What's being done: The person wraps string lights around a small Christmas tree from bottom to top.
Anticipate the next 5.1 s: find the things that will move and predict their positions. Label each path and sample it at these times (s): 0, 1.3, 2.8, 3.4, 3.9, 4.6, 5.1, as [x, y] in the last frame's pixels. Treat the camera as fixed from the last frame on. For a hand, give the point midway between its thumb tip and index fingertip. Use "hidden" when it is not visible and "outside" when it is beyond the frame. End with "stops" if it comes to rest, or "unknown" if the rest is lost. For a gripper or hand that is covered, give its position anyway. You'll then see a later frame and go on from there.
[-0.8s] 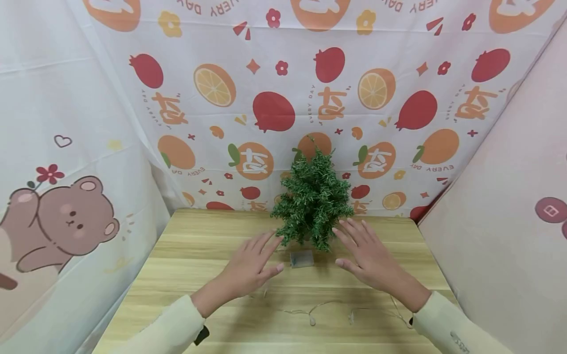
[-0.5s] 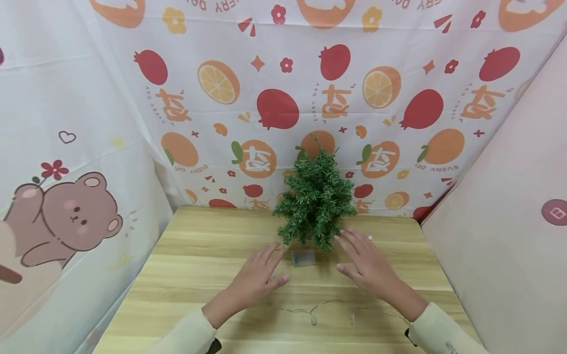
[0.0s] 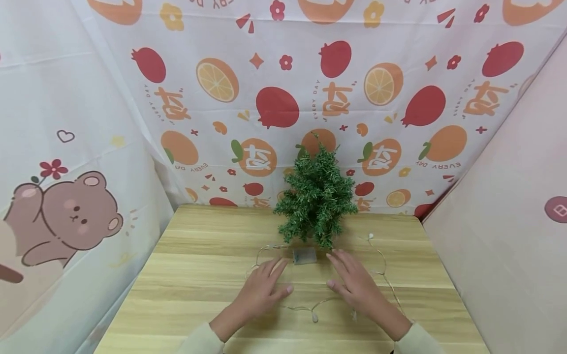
string lights with white bulbs: [326, 300] [291, 309] [298, 300] [302, 291] [308, 284] [309, 275] [313, 266]
left hand: [275, 275] [264, 310] [275, 306] [269, 301] [261, 293] [250, 265] [249, 255]
right hand: [314, 269] [283, 313] [289, 306] [297, 298] [310, 288] [311, 284] [316, 277]

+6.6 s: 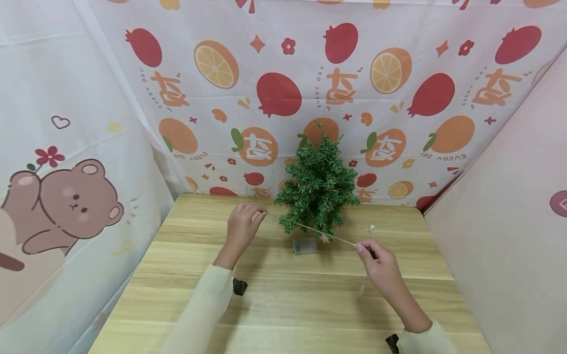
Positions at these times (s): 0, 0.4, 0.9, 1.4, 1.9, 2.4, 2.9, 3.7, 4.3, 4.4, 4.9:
string lights with white bulbs: [326, 235] [328, 232] [341, 227] [353, 223] [361, 220] [366, 214] [367, 211] [371, 214] stops
left hand: [251, 213] [254, 204] [265, 208] [277, 214] [286, 217] [294, 218] [297, 222] [330, 224] [358, 211] [359, 212] [355, 209]
right hand: [341, 249] [344, 248] [366, 241] [383, 232] [393, 224] [402, 212] [403, 201] [379, 210] [363, 216] [362, 217] [357, 222]

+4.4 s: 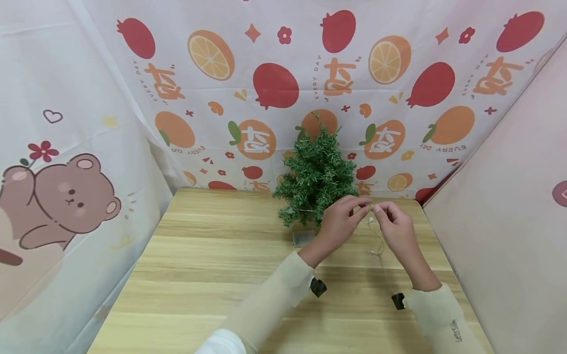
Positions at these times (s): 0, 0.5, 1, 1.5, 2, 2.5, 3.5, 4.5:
string lights with white bulbs: [371, 209] [371, 210] [371, 205] [369, 201] [368, 202] [365, 202] [375, 210] [416, 213]
left hand: [358, 205] [354, 203] [348, 192] [338, 185] [334, 180] [327, 176] [354, 186] [410, 197]
right hand: [361, 210] [356, 215] [366, 223] [387, 232] [401, 244] [420, 253] [437, 218] [413, 202]

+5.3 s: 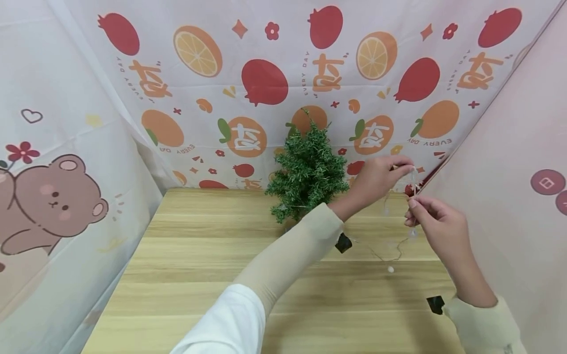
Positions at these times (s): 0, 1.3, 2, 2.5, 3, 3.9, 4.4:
string lights with white bulbs: [411, 192] [379, 152] [358, 149] [344, 137] [324, 134] [284, 159] [280, 168]
left hand: [401, 169] [373, 107] [345, 86] [325, 74] [303, 77] [272, 107] [262, 123]
right hand: [395, 203] [350, 227] [340, 232] [344, 202] [314, 186] [265, 211] [270, 219]

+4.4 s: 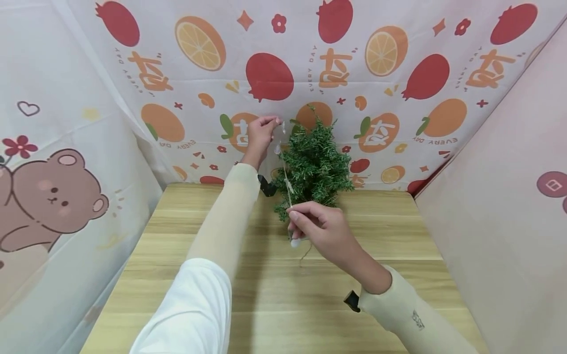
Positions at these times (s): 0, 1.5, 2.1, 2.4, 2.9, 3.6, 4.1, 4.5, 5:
string lights with white bulbs: [283, 165] [283, 184] [283, 191] [285, 197] [282, 200] [274, 208] [276, 210] [289, 201] [325, 187]
left hand: [265, 117] [254, 148] [267, 200] [277, 220] [274, 223] [253, 212] [246, 208] [257, 198] [310, 181]
right hand: [273, 218] [279, 227] [281, 234] [283, 236] [281, 239] [293, 255] [330, 257] [361, 239] [386, 230]

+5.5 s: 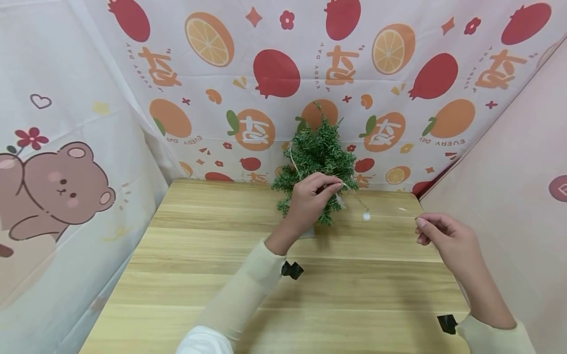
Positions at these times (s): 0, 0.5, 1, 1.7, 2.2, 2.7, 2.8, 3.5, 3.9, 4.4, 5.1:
string lights with white bulbs: [341, 192] [354, 191] [353, 198] [348, 204] [358, 204] [361, 198] [359, 196] [361, 176] [352, 170] [344, 168] [330, 168]
left hand: [329, 186] [346, 189] [352, 200] [340, 205] [354, 195] [380, 171] [382, 164] [376, 132] [362, 121] [348, 101] [326, 92]
right hand: [403, 223] [406, 221] [402, 220] [397, 201] [402, 180] [388, 174] [384, 174] [370, 170] [368, 163] [350, 142] [329, 131]

